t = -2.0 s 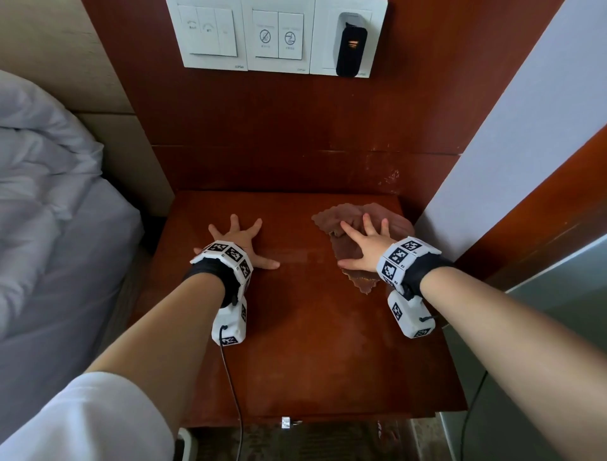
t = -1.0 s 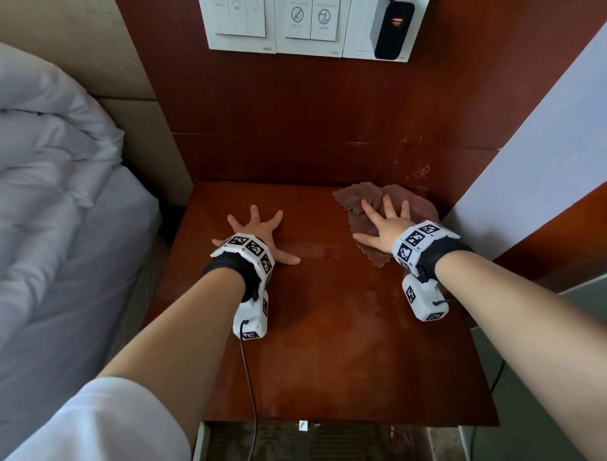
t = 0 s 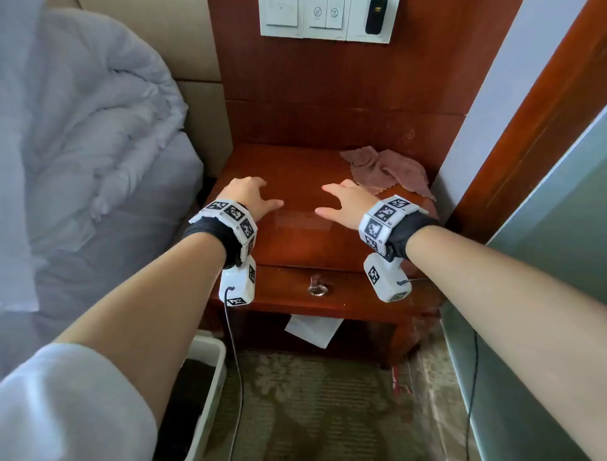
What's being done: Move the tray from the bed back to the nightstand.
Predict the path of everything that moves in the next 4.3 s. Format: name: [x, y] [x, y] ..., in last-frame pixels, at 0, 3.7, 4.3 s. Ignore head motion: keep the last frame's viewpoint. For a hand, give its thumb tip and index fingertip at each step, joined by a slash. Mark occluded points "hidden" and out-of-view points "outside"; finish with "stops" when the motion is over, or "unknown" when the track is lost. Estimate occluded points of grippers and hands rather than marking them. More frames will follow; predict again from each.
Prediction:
round dark tray with glass, sign and sachets: hidden [159, 290] [257, 203]
left hand: [283, 199]/[263, 179] [38, 331]/[47, 327] [187, 223]/[182, 228]
right hand: [316, 208]/[324, 185] [256, 309]/[254, 313] [313, 218]/[312, 217]

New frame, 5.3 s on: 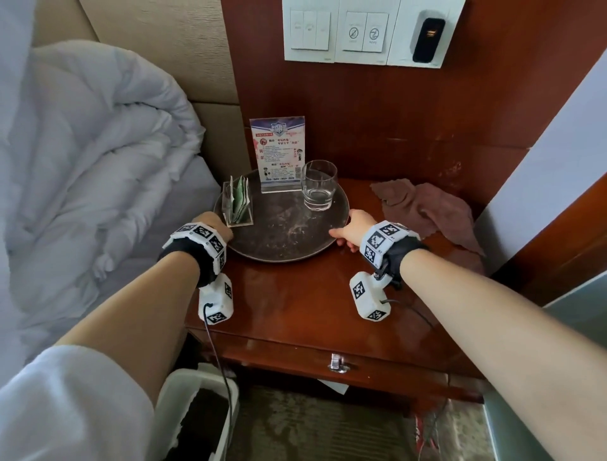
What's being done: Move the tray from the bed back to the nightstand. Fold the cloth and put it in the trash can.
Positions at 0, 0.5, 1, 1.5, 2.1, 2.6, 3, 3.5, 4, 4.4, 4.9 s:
pinkish-brown cloth: [425, 213] [425, 213] [425, 213] [423, 213] [413, 290] [413, 328] [411, 319] [411, 315] [411, 301] [414, 282] [414, 274]
left hand: [231, 235]/[225, 241] [265, 195]/[246, 183] [375, 208]/[367, 208] [417, 252]/[414, 240] [367, 349]/[365, 337] [331, 381]/[340, 344] [342, 377]/[346, 340] [342, 353]/[353, 330] [351, 315]/[356, 305] [369, 242]/[367, 238] [364, 232]/[361, 229]
right hand: [332, 230]/[336, 221] [422, 218]/[425, 212] [452, 233]/[450, 223] [454, 257]/[448, 238] [470, 342]/[450, 336] [493, 407]/[475, 385] [456, 396]/[474, 360] [459, 378]/[462, 342] [488, 337]/[488, 329] [491, 271]/[481, 270] [472, 250]/[475, 265]

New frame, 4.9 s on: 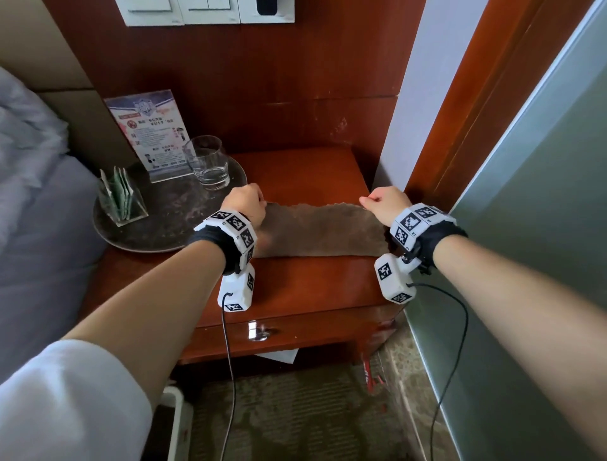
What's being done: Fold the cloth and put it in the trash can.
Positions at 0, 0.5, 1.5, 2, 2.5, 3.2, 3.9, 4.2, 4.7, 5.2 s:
pinkish-brown cloth: [321, 231] [316, 232] [321, 330] [303, 310] [300, 270] [312, 280] [342, 268] [345, 264] [302, 277] [253, 281]
left hand: [262, 200]/[261, 199] [273, 269]/[271, 253] [237, 314]/[241, 301] [225, 282]/[238, 271] [227, 238]/[246, 240] [266, 275]/[275, 273] [361, 240]/[366, 221] [353, 231]/[361, 218] [311, 226]/[317, 223] [228, 237]/[237, 234]
right hand: [362, 196]/[368, 209] [360, 253]/[363, 241] [408, 287]/[395, 288] [375, 263]/[368, 268] [349, 222]/[342, 224] [389, 282]/[384, 273] [367, 284]/[379, 275] [364, 281]/[373, 275] [339, 277]/[345, 268] [249, 290]/[250, 288]

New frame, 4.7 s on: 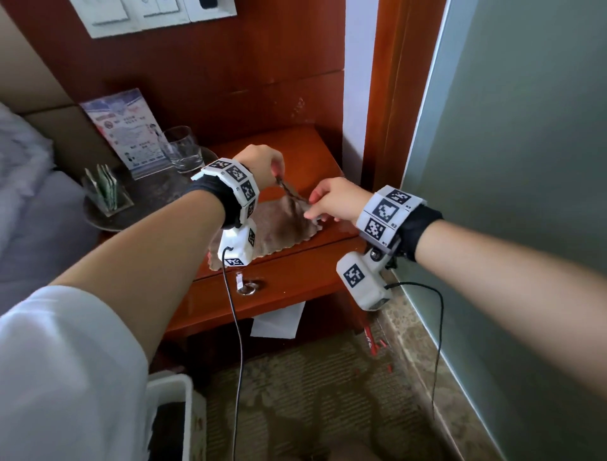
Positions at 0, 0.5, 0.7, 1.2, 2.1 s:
pinkish-brown cloth: [277, 226] [233, 236] [228, 239] [232, 235] [56, 391]
left hand: [278, 182]/[284, 179] [205, 201]/[213, 199] [195, 209]/[207, 209] [179, 232]/[184, 232] [47, 428]/[50, 434]
right hand: [307, 217]/[310, 206] [228, 239]/[229, 237] [210, 236]/[218, 239] [249, 222]/[254, 222] [59, 373]/[38, 375]

